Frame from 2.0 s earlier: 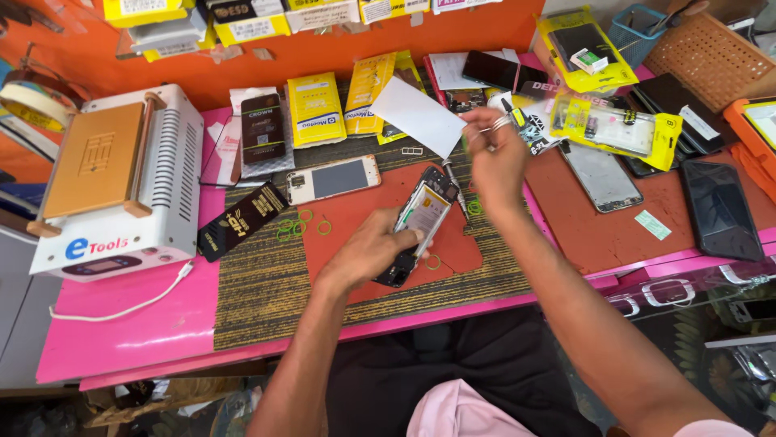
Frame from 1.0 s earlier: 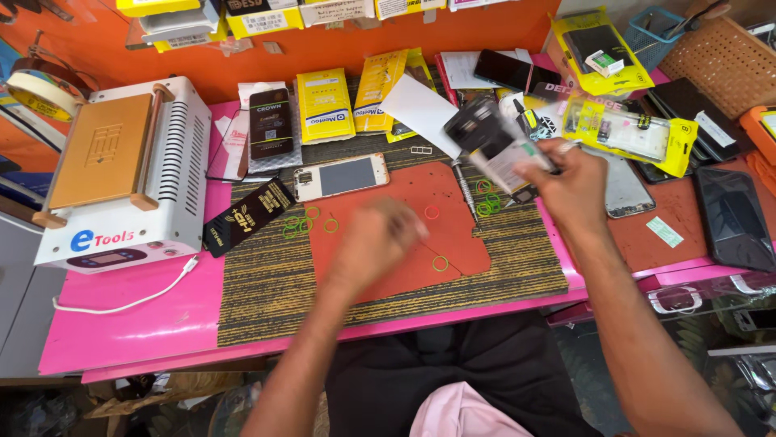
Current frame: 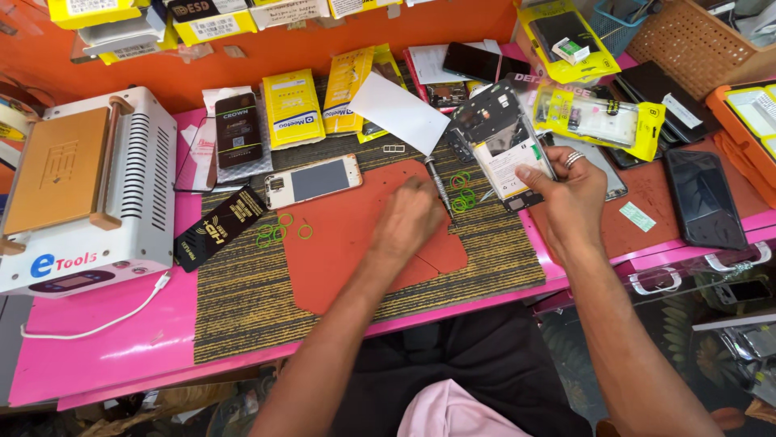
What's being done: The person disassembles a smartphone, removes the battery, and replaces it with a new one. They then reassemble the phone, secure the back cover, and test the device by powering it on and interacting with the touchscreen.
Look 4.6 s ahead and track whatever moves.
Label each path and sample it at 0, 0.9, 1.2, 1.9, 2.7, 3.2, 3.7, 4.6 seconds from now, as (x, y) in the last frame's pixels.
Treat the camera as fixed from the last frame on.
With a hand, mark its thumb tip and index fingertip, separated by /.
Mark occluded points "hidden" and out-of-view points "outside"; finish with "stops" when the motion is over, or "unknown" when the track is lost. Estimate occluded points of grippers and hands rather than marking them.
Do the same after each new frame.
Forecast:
black smartphone being repaired: (504, 146) (454, 165) (457, 167) (470, 166) (488, 150) (396, 151) (372, 205) (387, 190)
gold phone back cover with grey inner pad: (314, 181) (314, 181) (314, 181) (314, 181) (314, 181) (329, 188) (374, 232) (380, 230)
bunch of green rubber bands: (273, 231) (284, 226) (287, 224) (372, 211) (461, 197) stops
left hand: (432, 207)/(431, 188) (267, 230)/(268, 228) (283, 221)/(282, 213) (301, 222)/(295, 232) (395, 191)/(403, 182) (334, 205)/(337, 203) (399, 267)/(398, 248) (343, 229)/(333, 222)
right hand: (519, 169)/(530, 153) (472, 189)/(476, 171) (472, 191)/(476, 173) (488, 190)/(493, 173) (503, 176)/(511, 157) (418, 167)/(426, 150) (400, 204)/(399, 184) (407, 195)/(410, 176)

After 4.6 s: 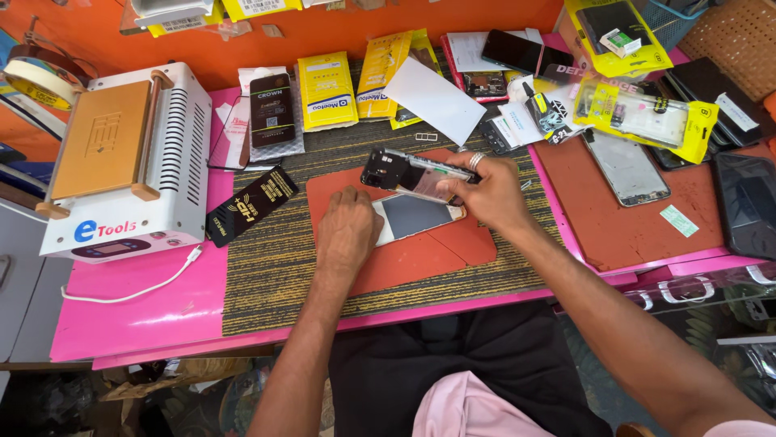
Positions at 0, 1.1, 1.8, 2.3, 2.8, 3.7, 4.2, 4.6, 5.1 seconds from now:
black smartphone being repaired: (421, 177) (440, 204) (411, 227) stops
gold phone back cover with grey inner pad: (410, 217) (390, 178) stops
silver precision screwdriver: (469, 174) (469, 174) (470, 176) (470, 178) (464, 158) (466, 156) (467, 160) (468, 167) (463, 177)
left hand: (372, 214)/(362, 207) (385, 222)/(382, 213) (376, 219)/(374, 215) (393, 183)/(388, 182) (415, 197)/(410, 195) (440, 201)/(430, 197) (443, 205)/(433, 202) (443, 215)/(439, 208) (432, 215)/(441, 212)
right hand: (439, 183)/(443, 165) (464, 206)/(457, 190) (426, 220)/(420, 196) (467, 186)/(476, 159) (453, 160)/(453, 127) (459, 150)/(471, 116) (457, 153)/(470, 120) (458, 180)/(468, 145) (455, 187)/(454, 167)

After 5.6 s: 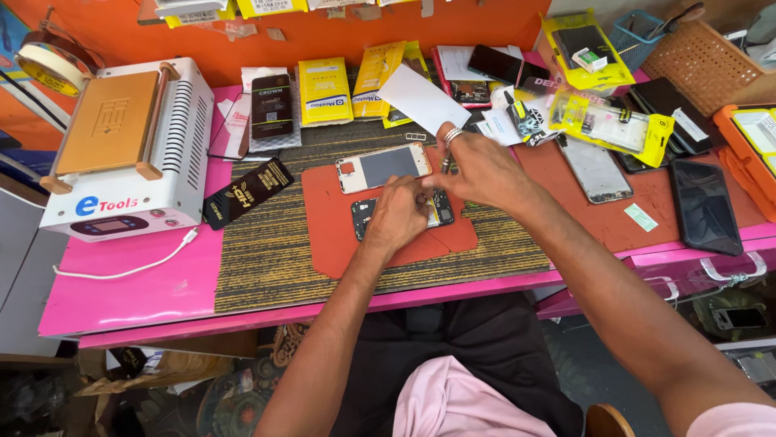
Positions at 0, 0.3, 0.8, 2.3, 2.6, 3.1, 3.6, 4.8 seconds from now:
black smartphone being repaired: (404, 214) (404, 213) (403, 215) (408, 213) (404, 212) (393, 210) (380, 164) (381, 166)
silver precision screwdriver: (446, 159) (446, 158) (442, 162) (483, 144) (500, 172) stops
left hand: (423, 208)/(427, 198) (423, 208)/(428, 197) (421, 206)/(427, 197) (415, 215)/(412, 189) (389, 245)/(386, 191) (390, 193)/(378, 189) (344, 182)/(330, 141) (354, 195)/(339, 142)
right hand: (432, 182)/(445, 150) (427, 177)/(439, 146) (428, 180)/(438, 149) (469, 154)/(476, 102) (487, 183)/(488, 155) (425, 203)/(416, 189) (396, 160)/(379, 141) (395, 162)/(379, 146)

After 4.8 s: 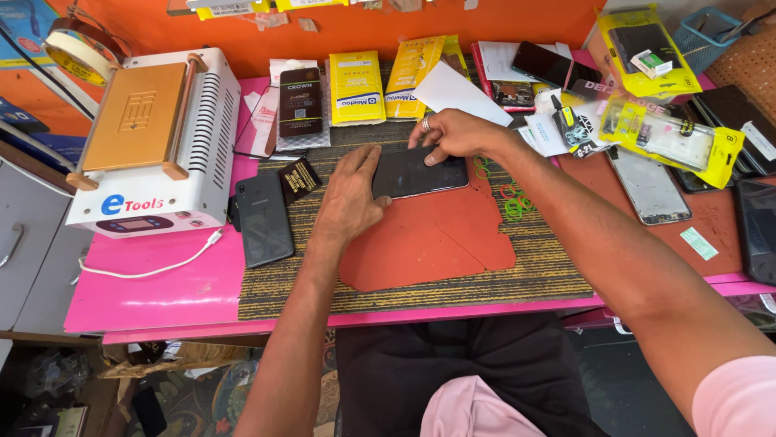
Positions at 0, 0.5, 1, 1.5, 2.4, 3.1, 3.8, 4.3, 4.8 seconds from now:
black smartphone being repaired: (417, 174) (418, 175) (422, 172) (416, 179) (431, 178) (427, 161) (419, 134) (411, 178) (416, 178)
left hand: (387, 202)/(374, 146) (387, 204)/(378, 156) (383, 209)/(387, 154) (385, 174)/(382, 157) (422, 173)/(421, 160) (426, 151)/(422, 129) (448, 151)/(384, 100) (438, 182)/(418, 118) (431, 197)/(427, 123)
right hand: (430, 167)/(413, 148) (429, 172)/(413, 155) (432, 174)/(417, 149) (429, 178)/(421, 157) (444, 171)/(437, 155) (454, 162)/(446, 135) (435, 151)/(441, 133) (437, 165)/(443, 133) (451, 173)/(447, 137)

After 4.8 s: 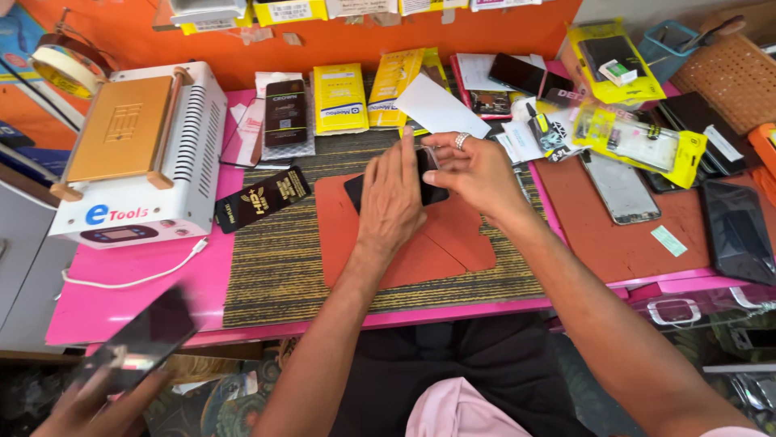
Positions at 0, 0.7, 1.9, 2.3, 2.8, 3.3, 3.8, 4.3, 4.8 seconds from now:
black smartphone being repaired: (398, 185) (418, 149) (412, 216) (387, 219) (400, 188) (393, 173) (380, 155) (384, 149) (394, 145)
left hand: (413, 203)/(405, 132) (403, 184)/(360, 152) (395, 217)/(395, 211) (374, 217)/(386, 199) (382, 198)/(384, 179) (382, 166)/(331, 157) (384, 134)/(344, 124) (402, 137)/(340, 123) (418, 140)/(354, 113)
right hand: (430, 179)/(425, 145) (459, 173)/(464, 160) (423, 212)/(422, 198) (400, 219)/(387, 200) (413, 188)/(420, 156) (421, 183)/(429, 171) (400, 183)/(411, 167) (396, 186)/(408, 163) (400, 180)/(410, 151)

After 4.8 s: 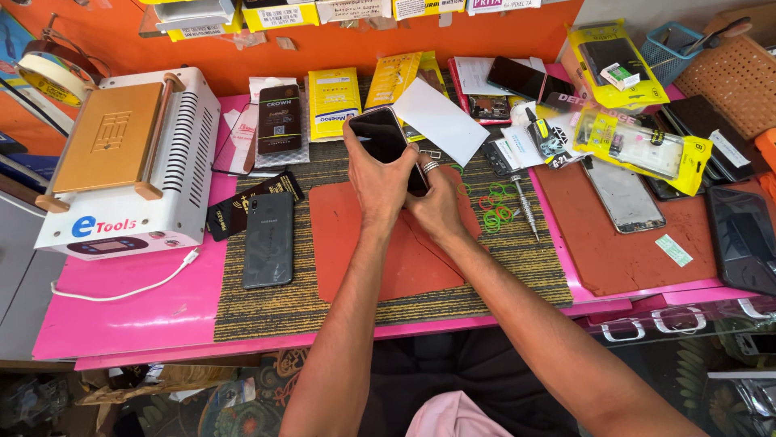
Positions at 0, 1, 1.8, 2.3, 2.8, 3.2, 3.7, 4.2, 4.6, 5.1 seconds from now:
black smartphone being repaired: (388, 151) (386, 183) (384, 183) (385, 180) (386, 181) (387, 182) (384, 182) (397, 169) (389, 183) (389, 186)
left hand: (413, 147)/(347, 118) (415, 193)/(381, 142) (410, 198)/(366, 144) (413, 200)/(363, 138) (412, 203)/(359, 139) (415, 205)/(363, 136) (366, 174)/(373, 156) (388, 185)/(387, 163) (365, 190)/(375, 173) (373, 195)/(374, 183)
right hand: (395, 187)/(405, 157) (417, 172)/(408, 168) (415, 169)/(406, 166) (413, 167)/(405, 168) (414, 170)/(409, 169) (418, 170)/(408, 168) (414, 171)/(407, 167) (420, 163)/(416, 156) (404, 182)/(411, 164) (401, 185)/(403, 172)

